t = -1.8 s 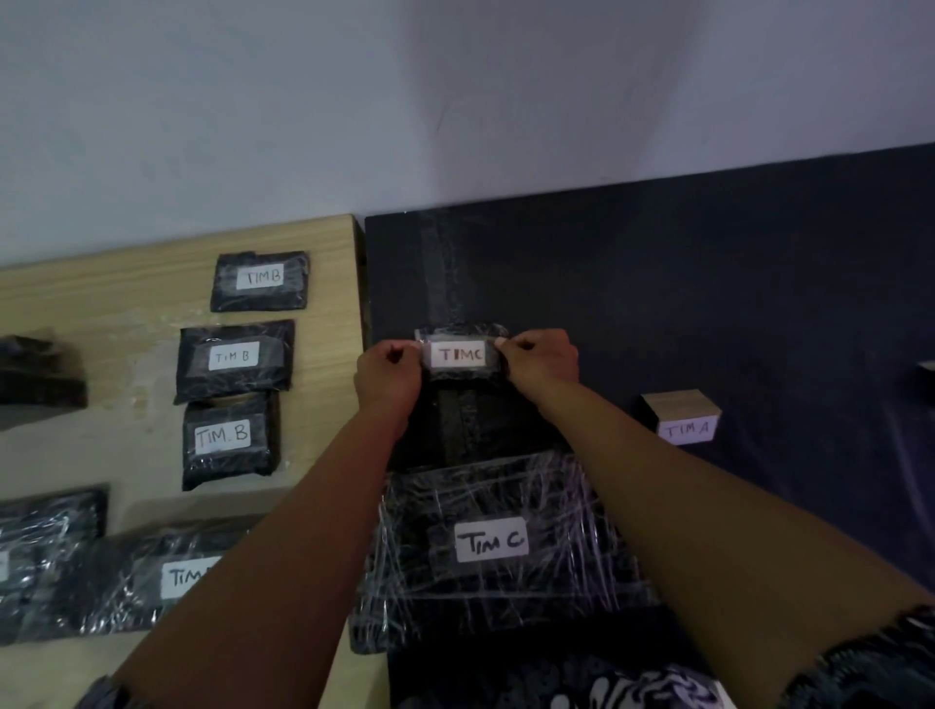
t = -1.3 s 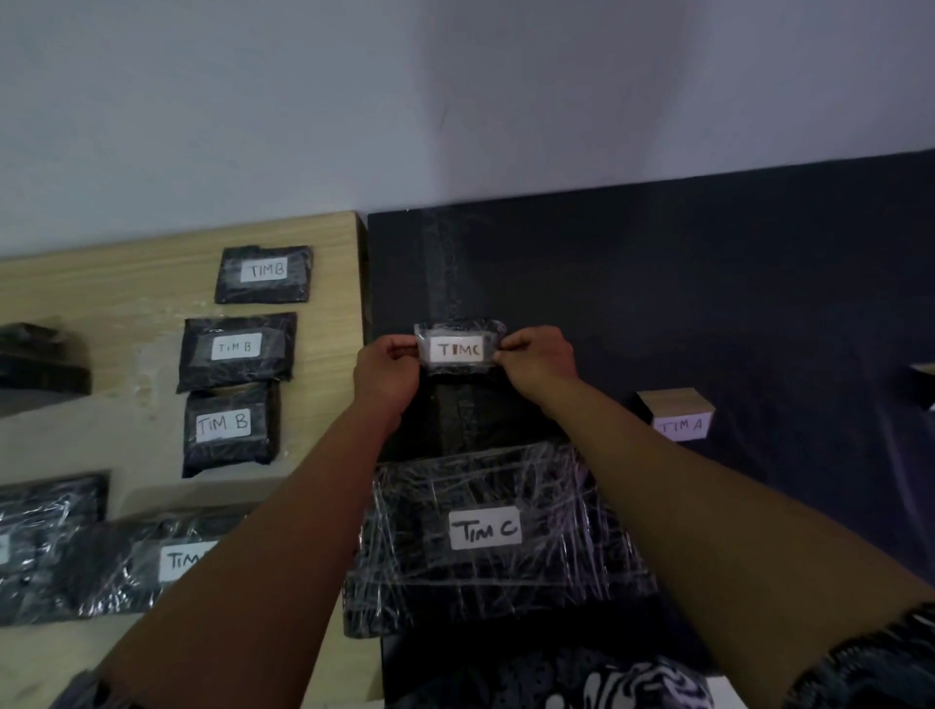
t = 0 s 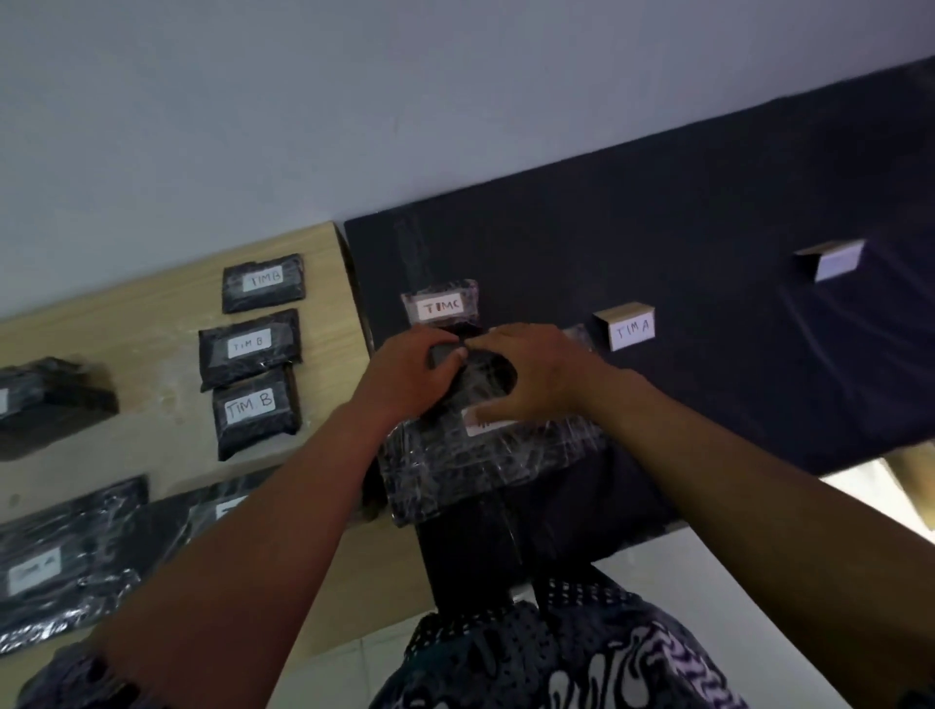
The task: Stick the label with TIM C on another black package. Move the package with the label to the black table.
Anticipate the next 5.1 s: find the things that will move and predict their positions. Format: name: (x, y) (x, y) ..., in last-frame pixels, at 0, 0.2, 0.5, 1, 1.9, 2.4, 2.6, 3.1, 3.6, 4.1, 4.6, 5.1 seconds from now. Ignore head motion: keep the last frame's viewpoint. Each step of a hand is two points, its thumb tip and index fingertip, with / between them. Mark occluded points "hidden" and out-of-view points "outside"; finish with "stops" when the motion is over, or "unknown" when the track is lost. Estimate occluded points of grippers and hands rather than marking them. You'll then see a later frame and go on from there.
small black package labeled TIM C: (441, 306) (441, 306) (441, 306) (444, 306) (450, 306) (430, 255) (427, 232) (590, 220) outside outside outside outside
large black box package labeled TIM C: (492, 427) (492, 427) (492, 427) (519, 344) (535, 203) (551, 165) (582, 128) (896, 151) outside outside outside outside
left hand: (461, 351)/(457, 338) (464, 386)/(456, 366) (462, 410)/(454, 390) (441, 282)/(433, 246) (451, 347)/(445, 278) (440, 295)/(420, 231) (439, 274)/(416, 205) (582, 278)/(561, 178) (914, 305)/(916, 182) outside outside outside
right hand: (468, 416)/(467, 335) (483, 486)/(461, 355) (511, 530)/(453, 380) (495, 415)/(505, 269) (493, 261)/(537, 149) (503, 236)/(560, 100) (523, 224)/(605, 58) (754, 266)/outside outside outside outside outside

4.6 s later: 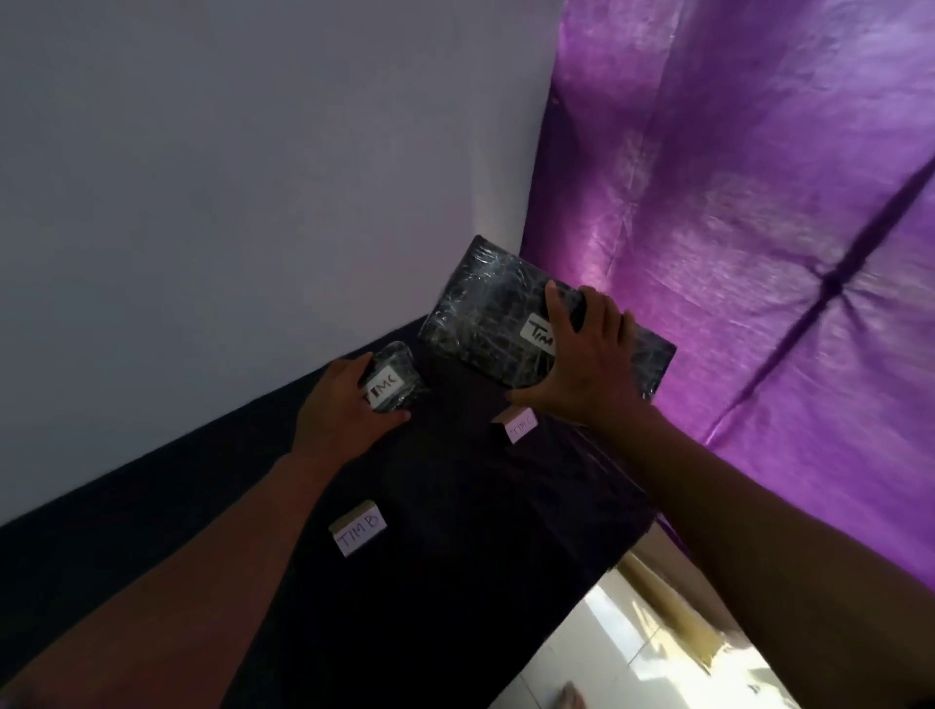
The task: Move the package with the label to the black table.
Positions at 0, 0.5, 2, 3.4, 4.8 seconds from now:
small black package labeled TIM C: (386, 383) (392, 357) (464, 344) (474, 343) (474, 343)
large black box package labeled TIM C: (544, 330) (502, 307) (469, 370) (482, 362) (482, 362)
left hand: (411, 421)/(371, 359) (416, 386)/(371, 339) (488, 363)/(446, 326) (172, 615)/(105, 597) unknown
right hand: (507, 398)/(554, 286) (504, 355)/(503, 267) (511, 372)/(492, 316) (247, 530)/(200, 494) unknown

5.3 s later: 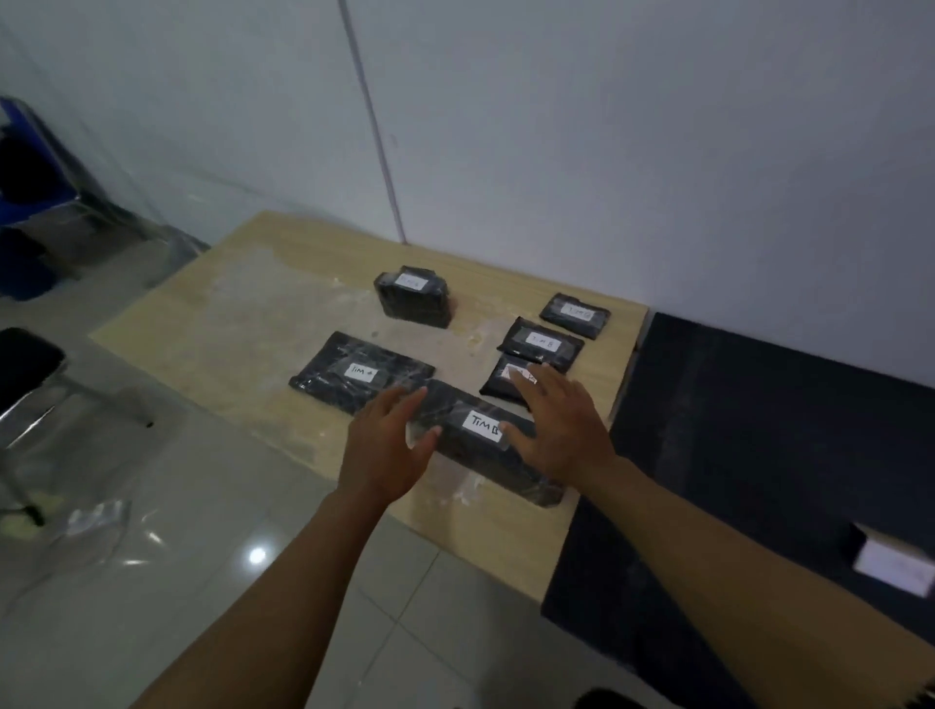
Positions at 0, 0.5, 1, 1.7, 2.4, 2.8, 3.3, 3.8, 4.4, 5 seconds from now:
long black package labeled TIM B: (484, 439) (484, 439) (528, 438) (617, 415) (670, 431) (776, 504) outside outside outside outside
small squarish black package labeled TIM B: (516, 379) (516, 379) (516, 379) (532, 379) (568, 350) (642, 372) (894, 522) outside outside outside
left hand: (437, 430)/(420, 393) (449, 396)/(448, 365) (490, 364)/(489, 356) (523, 404)/(546, 358) (557, 380)/(581, 333) (624, 407)/(657, 349) (856, 573)/(911, 486) outside outside outside
right hand: (502, 423)/(516, 371) (466, 450)/(496, 381) (510, 452)/(539, 391) (585, 423)/(653, 383) (624, 437)/(719, 407) (703, 507)/(843, 489) outside outside outside outside

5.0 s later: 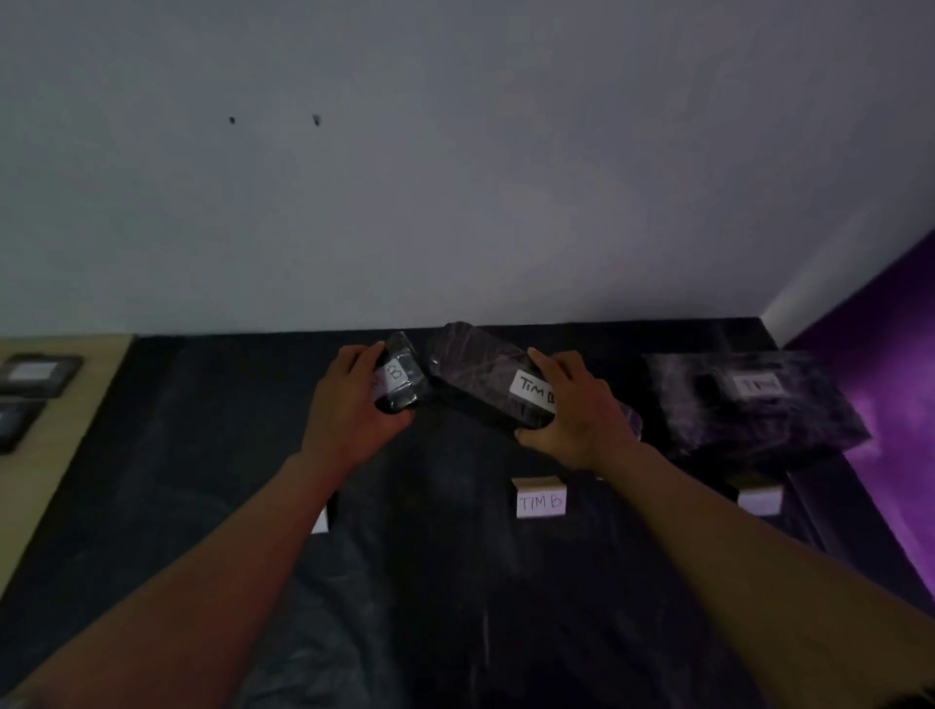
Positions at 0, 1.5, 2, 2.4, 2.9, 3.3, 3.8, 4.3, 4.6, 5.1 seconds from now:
long black package labeled TIM B: (529, 387) (544, 415) (552, 417) (541, 408) stops
small squarish black package labeled TIM B: (393, 376) (527, 395) stops
left hand: (410, 413)/(380, 345) (538, 429)/(527, 364) (549, 440)/(535, 359) (514, 381)/(496, 342) (273, 445)/(248, 397) outside outside outside outside outside
right hand: (514, 434)/(534, 347) (563, 444)/(566, 368) (564, 449)/(565, 362) (549, 405)/(545, 342) (347, 440)/(344, 376) (28, 568)/(26, 481) outside outside outside outside

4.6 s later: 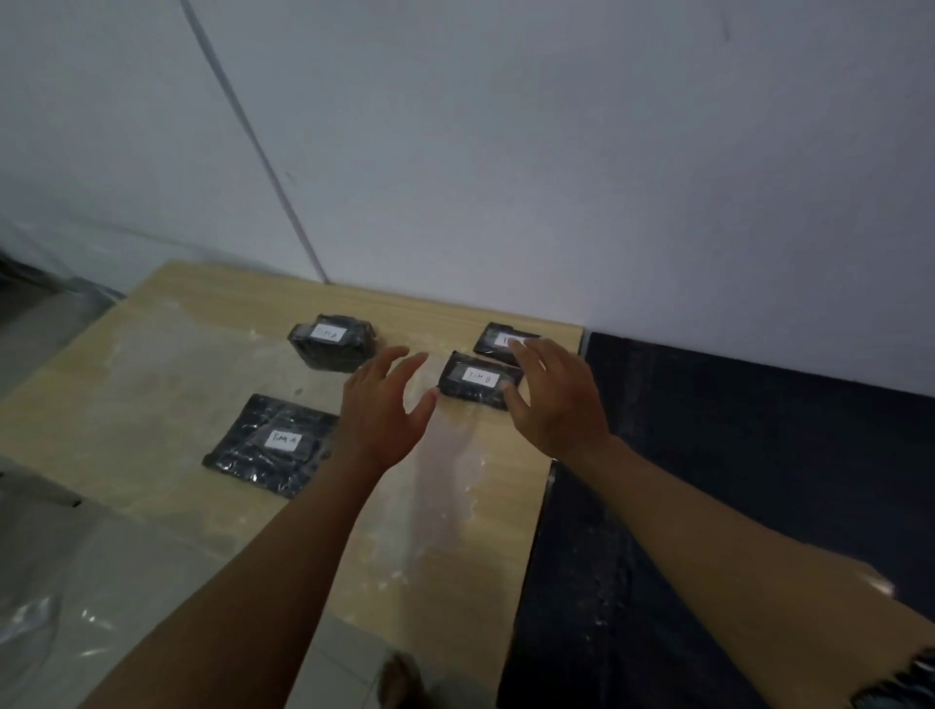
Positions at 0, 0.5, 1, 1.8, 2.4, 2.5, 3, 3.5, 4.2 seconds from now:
medium flat black package labeled TIM B: (479, 380) (479, 380) (479, 380) (490, 390) (526, 367) (518, 357) (477, 359) (553, 397) (927, 588)
small flat black package labeled TIM B: (507, 342) (507, 342) (507, 342) (514, 343) (491, 354) (479, 347) (421, 339) (459, 371) (747, 499)
left hand: (433, 392)/(420, 358) (409, 361)/(411, 332) (447, 359)/(453, 336) (502, 354)/(512, 321) (485, 380)/(487, 347) (473, 372)/(474, 346) (410, 369)/(416, 327) (445, 416)/(443, 349) (742, 570)/(701, 444)
right hand: (508, 386)/(518, 350) (460, 375)/(483, 342) (475, 387)/(504, 349) (485, 408)/(506, 371) (513, 388)/(549, 352) (505, 379)/(540, 343) (460, 389)/(502, 337) (537, 445)/(591, 374) (923, 668)/outside

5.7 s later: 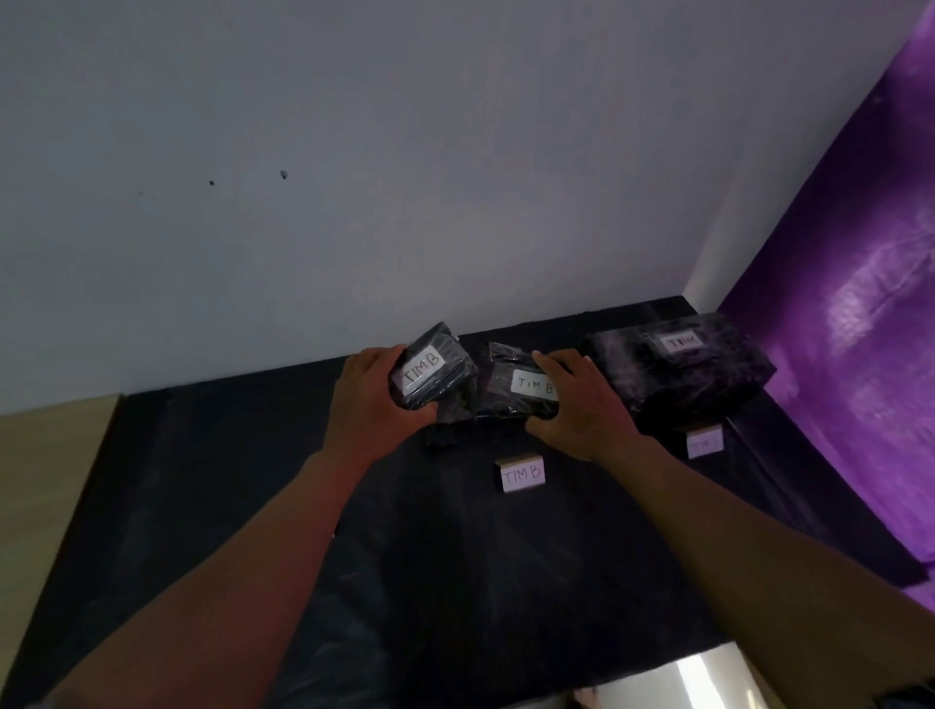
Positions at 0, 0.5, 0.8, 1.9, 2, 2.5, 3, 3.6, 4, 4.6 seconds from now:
medium flat black package labeled TIM B: (523, 383) (502, 369) (497, 379) hidden hidden hidden hidden hidden hidden hidden
small flat black package labeled TIM B: (430, 367) (447, 359) (467, 360) (501, 368) (494, 371) (494, 371) (494, 371) (494, 371) (494, 371) hidden
left hand: (434, 408)/(401, 349) (463, 390)/(423, 346) (482, 381)/(445, 349) (507, 379)/(482, 339) (500, 369)/(475, 336) (410, 371)/(376, 338) (186, 526)/(128, 486) outside outside outside
right hand: (526, 420)/(540, 350) (513, 393)/(499, 338) (504, 397)/(485, 353) (521, 398)/(516, 325) (521, 384)/(515, 321) (457, 362)/(441, 327) (270, 465)/(255, 407) (50, 552)/(48, 481) outside outside

